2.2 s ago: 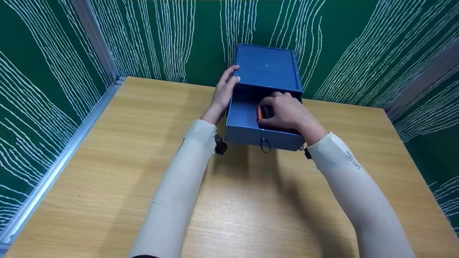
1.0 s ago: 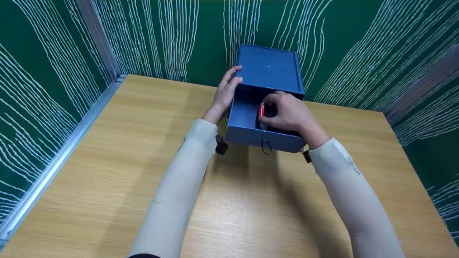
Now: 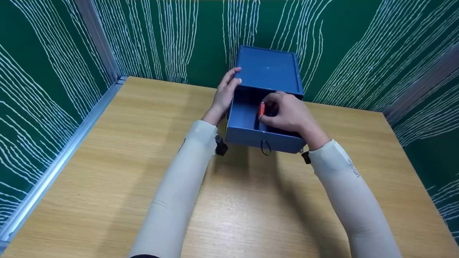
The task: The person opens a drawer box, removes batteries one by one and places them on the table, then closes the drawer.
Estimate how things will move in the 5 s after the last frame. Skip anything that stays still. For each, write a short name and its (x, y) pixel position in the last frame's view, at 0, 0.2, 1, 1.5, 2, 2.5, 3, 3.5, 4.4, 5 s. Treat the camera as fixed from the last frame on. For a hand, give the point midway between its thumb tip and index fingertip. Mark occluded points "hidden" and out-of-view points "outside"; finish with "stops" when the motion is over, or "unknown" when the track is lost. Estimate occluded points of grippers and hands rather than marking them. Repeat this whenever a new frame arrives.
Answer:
red battery: (262, 110) (262, 109) (263, 106) (265, 104) (273, 102) (280, 100) (289, 98) (298, 98) (308, 100) (310, 107)
right hand: (270, 110) (270, 109) (271, 106) (273, 104) (280, 102) (289, 100) (297, 98) (307, 98) (315, 100) (318, 106)

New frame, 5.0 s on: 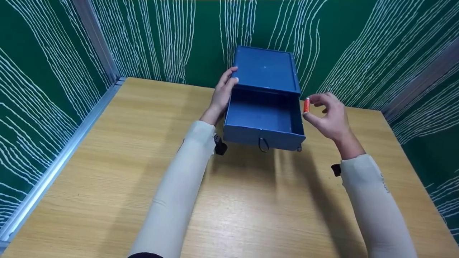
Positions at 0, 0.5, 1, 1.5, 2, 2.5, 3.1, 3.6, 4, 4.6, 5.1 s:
red battery: (306, 106) (304, 113) (304, 119) hidden hidden hidden hidden hidden hidden hidden hidden
right hand: (315, 105) (311, 112) (309, 120) (309, 125) (308, 128) (308, 129) (306, 132) (306, 133) (305, 135) (302, 138) (303, 140)

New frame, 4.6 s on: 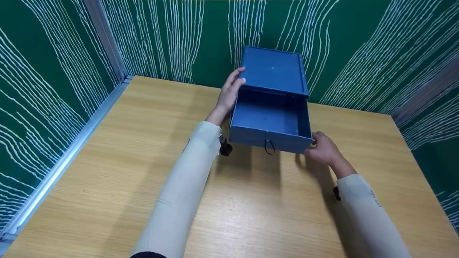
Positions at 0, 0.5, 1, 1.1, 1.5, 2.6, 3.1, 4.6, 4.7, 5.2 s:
right hand: (309, 141) (309, 143) (309, 143) (308, 143) (308, 143) (306, 142) (312, 133) (322, 127) (323, 126) (325, 122)

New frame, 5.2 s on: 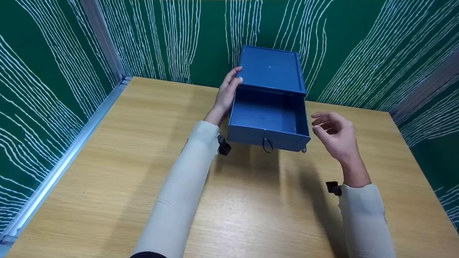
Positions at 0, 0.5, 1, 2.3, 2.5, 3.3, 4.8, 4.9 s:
blue drawer with black loop handle: (268, 121) (268, 121) (268, 121) (268, 121) (268, 121) (269, 121) (269, 111) (268, 110)
right hand: (323, 119) (324, 120) (324, 125) (285, 150) (282, 150) (275, 150) (275, 135) (275, 134)

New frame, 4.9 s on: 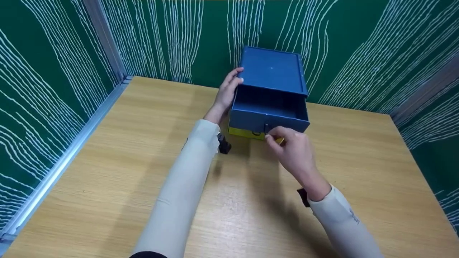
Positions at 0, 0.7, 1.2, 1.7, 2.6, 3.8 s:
blue drawer with black loop handle: (270, 111) (269, 104) (269, 102) stops
right hand: (276, 135) (276, 121) (276, 115) (276, 109) (276, 107) (272, 122)

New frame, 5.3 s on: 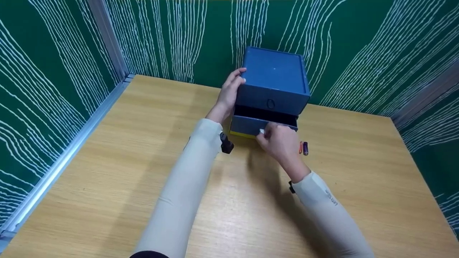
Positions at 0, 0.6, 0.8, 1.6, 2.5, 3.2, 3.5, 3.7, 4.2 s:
blue drawer with white pull tab: (264, 123) (264, 127) (264, 127) (265, 129) (264, 133) (263, 135) stops
right hand: (272, 133) (272, 140) (272, 140) (272, 146) (272, 151) (272, 158) (273, 161) (272, 163) (271, 166)

